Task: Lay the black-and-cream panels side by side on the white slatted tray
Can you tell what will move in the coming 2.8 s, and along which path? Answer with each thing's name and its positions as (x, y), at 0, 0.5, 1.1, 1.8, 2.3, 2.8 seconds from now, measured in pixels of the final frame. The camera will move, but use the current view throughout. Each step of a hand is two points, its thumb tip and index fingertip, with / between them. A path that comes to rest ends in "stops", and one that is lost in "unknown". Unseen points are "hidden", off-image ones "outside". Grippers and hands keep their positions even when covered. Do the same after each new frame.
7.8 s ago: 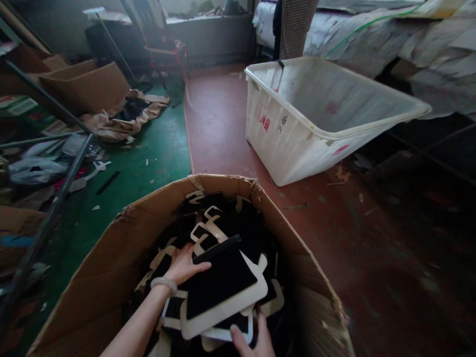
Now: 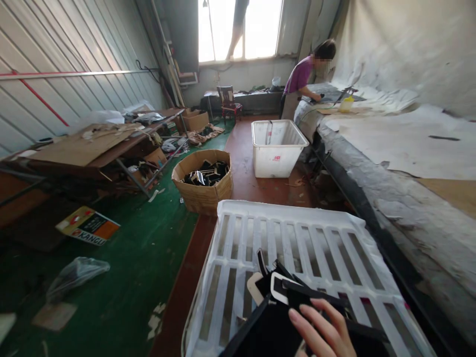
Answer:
bunch of black-and-cream panels: (297, 322) (302, 311) stops
black-and-cream panel: hidden hidden (272, 265) (271, 237) stops

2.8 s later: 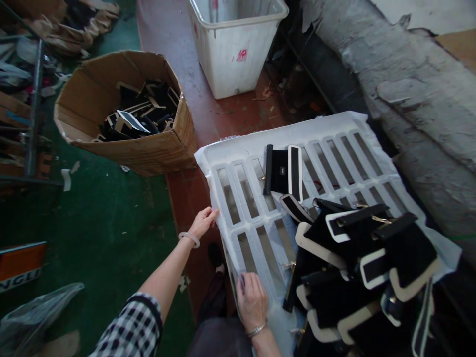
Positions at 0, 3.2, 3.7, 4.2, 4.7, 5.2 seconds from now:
black-and-cream panel: (288, 172) (288, 172) (291, 167) (281, 155) (248, 184) (239, 178)
left hand: (219, 210)/(215, 219) (219, 214)/(212, 196) (226, 201)/(225, 181) (222, 199)/(218, 181) (219, 204)/(214, 174) (218, 204)/(207, 172)
right hand: (243, 279)/(239, 277) (328, 238)/(317, 227) (289, 171)/(303, 174) (281, 164)/(302, 150) (247, 198)/(265, 181) (238, 191)/(253, 173)

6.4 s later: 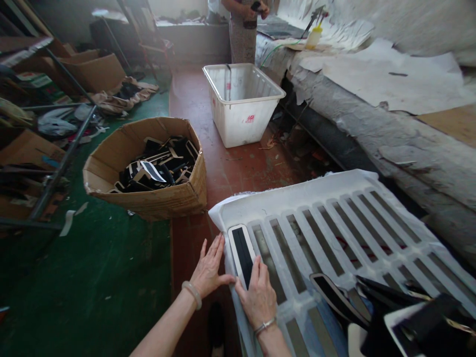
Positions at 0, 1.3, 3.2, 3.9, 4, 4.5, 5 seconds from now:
black-and-cream panel: (242, 256) (243, 255) (252, 274) stops
black-and-cream panel: (333, 297) (333, 297) (333, 297) (333, 297) (333, 297) (358, 300) (368, 271)
left hand: (234, 278)/(224, 238) (227, 251)/(225, 230) (249, 282)/(250, 245) (253, 286)/(255, 244) (253, 287)/(256, 244) (253, 295)/(256, 245) (245, 280)/(229, 252)
right hand: (242, 275)/(258, 256) (245, 280)/(255, 260) outside (426, 269)/(399, 250) (409, 281)/(390, 258) (406, 327)/(392, 324) (394, 265)/(379, 252)

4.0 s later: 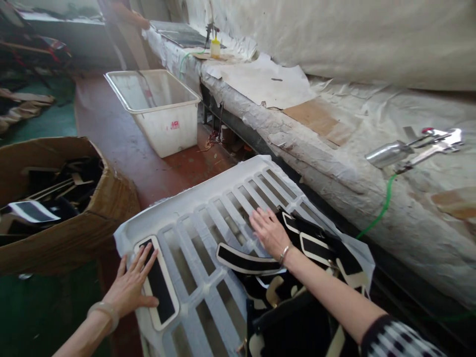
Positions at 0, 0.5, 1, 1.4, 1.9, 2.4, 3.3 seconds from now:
black-and-cream panel: (249, 262) (244, 262) (239, 237) (228, 242) (197, 223) (171, 258) (175, 252)
left hand: (151, 297)/(155, 253) (151, 306)/(153, 255) (139, 295)/(115, 275) (142, 298)/(146, 275) (137, 300)/(145, 275) stops
right hand: (258, 234)/(249, 222) (255, 268)/(251, 270) (231, 229)/(233, 222) (225, 259)/(232, 232) (191, 242)/(191, 220) (175, 278)/(159, 259) (169, 271)/(175, 249)

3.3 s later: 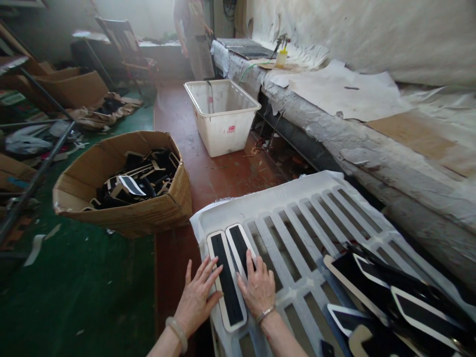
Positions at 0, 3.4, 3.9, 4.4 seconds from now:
black-and-cream panel: (242, 254) (252, 267) stops
black-and-cream panel: hidden outside (468, 329) hidden
right hand: (242, 272)/(248, 252) outside outside unknown

